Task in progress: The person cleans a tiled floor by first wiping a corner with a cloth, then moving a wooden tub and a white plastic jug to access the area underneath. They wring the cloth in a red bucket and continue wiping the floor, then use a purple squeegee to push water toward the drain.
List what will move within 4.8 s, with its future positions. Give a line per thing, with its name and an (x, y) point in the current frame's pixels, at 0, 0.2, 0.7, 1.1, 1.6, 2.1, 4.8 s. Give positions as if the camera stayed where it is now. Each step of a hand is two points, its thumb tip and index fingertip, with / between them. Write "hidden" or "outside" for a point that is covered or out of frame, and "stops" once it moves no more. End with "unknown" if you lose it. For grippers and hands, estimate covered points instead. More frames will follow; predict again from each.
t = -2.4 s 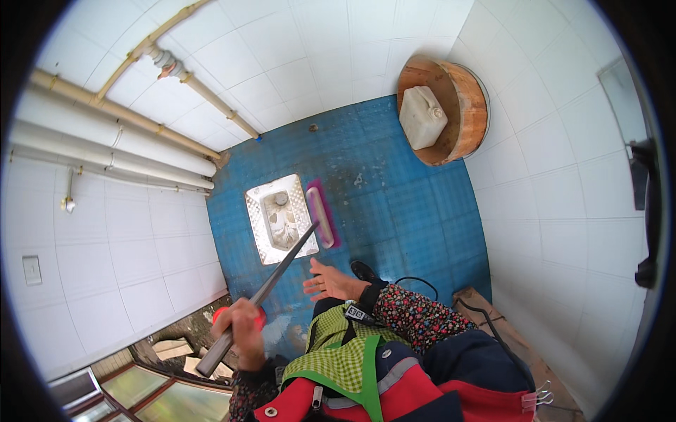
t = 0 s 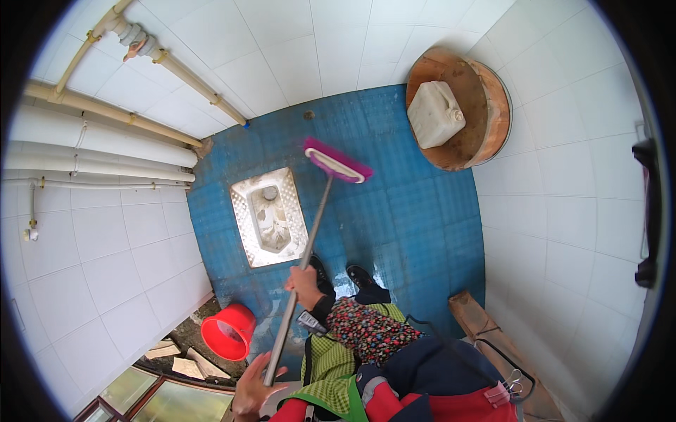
purple broom with metal handle: (316, 227) (370, 225) (331, 240) (330, 235) (328, 229) (406, 296) (428, 285)
left hand: (260, 368)/(268, 353) (335, 321)/(344, 315) (326, 352)/(324, 356) (330, 351)/(327, 354) (299, 356)/(301, 350) (363, 324)/(364, 315) (427, 369)/(416, 376)
right hand: (289, 267)/(293, 270) (348, 244)/(350, 247) (318, 287)/(322, 285) (317, 284)/(322, 282) (301, 269)/(304, 270) (383, 292)/(385, 296) (369, 276)/(369, 280)

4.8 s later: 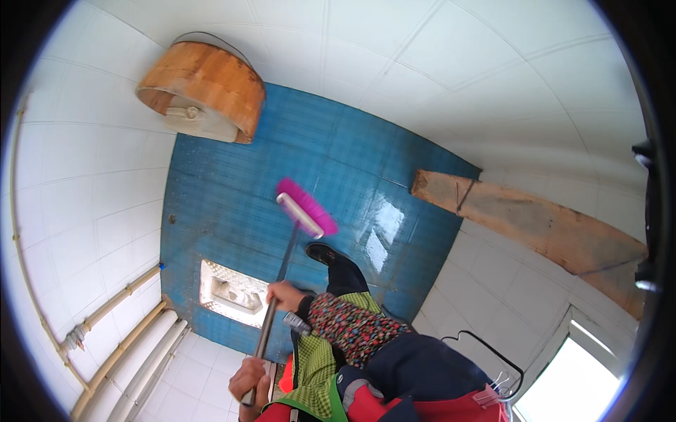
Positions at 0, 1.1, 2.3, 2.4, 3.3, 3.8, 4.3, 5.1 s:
purple broom with metal handle: (285, 264) (200, 325) (138, 266) (134, 281) (125, 266) (131, 312) (158, 304) (159, 321)
left hand: (265, 376)/(263, 385) (215, 403)/(220, 408) (122, 322)/(123, 328) (118, 337)/(118, 342) (105, 321)/(109, 318) (125, 386)/(134, 393) (152, 366)/(154, 367) (170, 383)/(172, 383)
right hand: (267, 289)/(269, 291) (213, 345)/(216, 346) (173, 278)/(172, 278) (168, 297)/(168, 298) (155, 279)/(155, 277) (168, 324)/(167, 324) (197, 302)/(196, 302) (193, 317)/(193, 318)

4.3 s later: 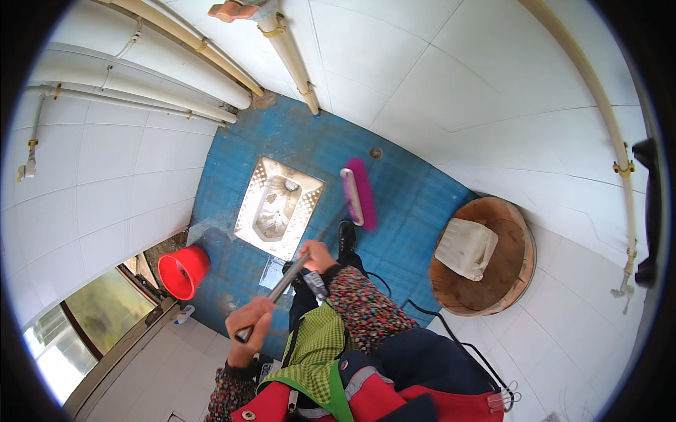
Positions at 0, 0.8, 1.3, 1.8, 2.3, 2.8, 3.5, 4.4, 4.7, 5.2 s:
purple broom with metal handle: (323, 234) (282, 202) (267, 177) (247, 207) (248, 202) (242, 165) (256, 162) (272, 223) (251, 249) (256, 224)
left hand: (271, 314)/(271, 318) (208, 274)/(218, 290) (207, 281)/(220, 286) (186, 338)/(204, 346) (189, 310)/(204, 321) (180, 263)/(192, 274) (234, 277)/(246, 283) (221, 329)/(230, 340) (210, 369)/(218, 376) (219, 323)/(231, 331)
right hand: (304, 244)/(306, 246) (274, 216)/(274, 219) (264, 201)/(265, 205) (246, 242)/(247, 246) (243, 234)/(245, 237) (240, 195)/(245, 194) (261, 186)/(262, 187) (263, 249)/(265, 250) (242, 275)/(245, 276) (246, 250)/(249, 253)

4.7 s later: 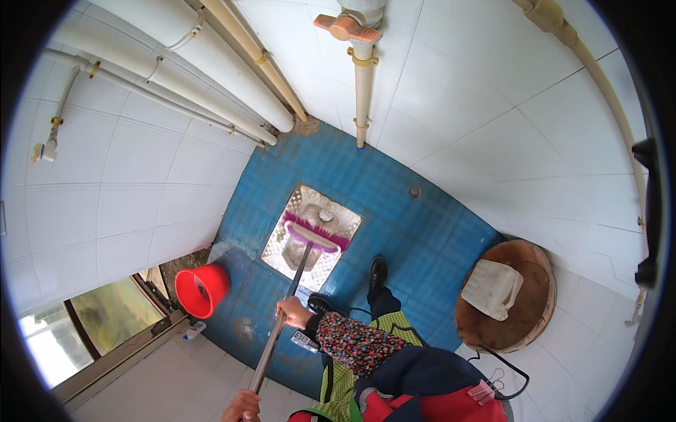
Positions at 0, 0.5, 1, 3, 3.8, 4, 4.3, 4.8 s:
purple broom with metal handle: (296, 282) (300, 256) (293, 306) (222, 239) (234, 309) (200, 312) (186, 312) (207, 303)
left hand: (249, 407)/(254, 414) (254, 357)/(266, 365) outside/(257, 421) (211, 337)/(216, 339) (212, 408)/(224, 410) (198, 376)/(204, 378) (207, 325)/(204, 330) (250, 299)/(244, 301)
right hand: (275, 305)/(278, 306) (279, 279)/(283, 283) (280, 322)/(281, 328) (248, 264)/(250, 263) (263, 325)/(265, 325) (228, 310)/(231, 314) (200, 304)/(209, 310) (233, 344)/(234, 346)

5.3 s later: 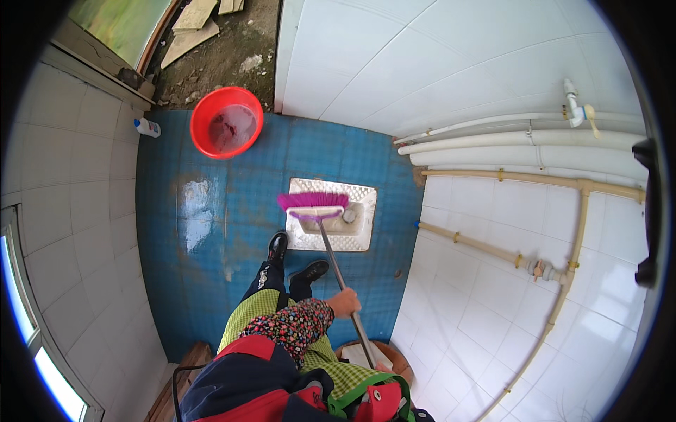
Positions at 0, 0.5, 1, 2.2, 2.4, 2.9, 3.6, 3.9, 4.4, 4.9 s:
purple broom with metal handle: (335, 266) (365, 206) (351, 282) (220, 253) (179, 259) (197, 264) (222, 303) (181, 334) (186, 294) (160, 300)
left hand: (354, 315)/(351, 311) (374, 250)/(371, 250) (356, 323)/(354, 323) (290, 272)/(288, 273) (227, 259)/(224, 262) (242, 263)/(239, 266) (284, 299)/(280, 298) (214, 314)/(210, 319) (225, 280)/(225, 283) (202, 300)/(198, 301)
right hand: (375, 365)/(366, 360) (388, 315)/(379, 316) (363, 370)/(360, 377) (339, 319)/(326, 303) (253, 296)/(240, 287) (265, 292)/(259, 287) (333, 350)/(317, 331) (227, 351)/(220, 336) (224, 319)/(224, 305) (208, 345)/(209, 323)

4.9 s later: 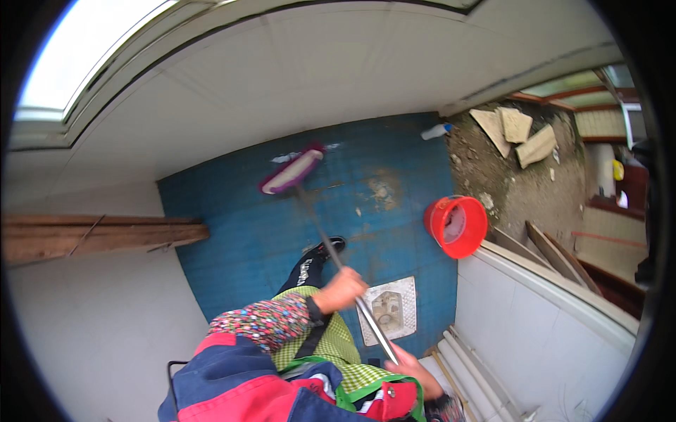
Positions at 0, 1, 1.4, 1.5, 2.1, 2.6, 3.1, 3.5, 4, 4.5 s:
purple broom with metal handle: (328, 246) (420, 193) (401, 278) (402, 289) (372, 302) (380, 349) (293, 281) (349, 334) (291, 313) (327, 345)
left hand: (355, 296)/(355, 294) (412, 230)/(412, 230) (388, 326)/(390, 325) (386, 342)/(390, 342) (354, 341)/(358, 340) (363, 388)/(365, 388) (304, 299)/(304, 299) (351, 370)/(351, 369) (310, 348)/(308, 348) (338, 370)/(338, 371)
right hand: (388, 363)/(382, 341) (438, 283)/(436, 288) (395, 384)/(393, 379) (391, 400)/(390, 391) (367, 396)/(367, 393) outside (322, 363)/(314, 359) outside/(342, 414) (320, 413)/(314, 404) (349, 421)/(342, 417)

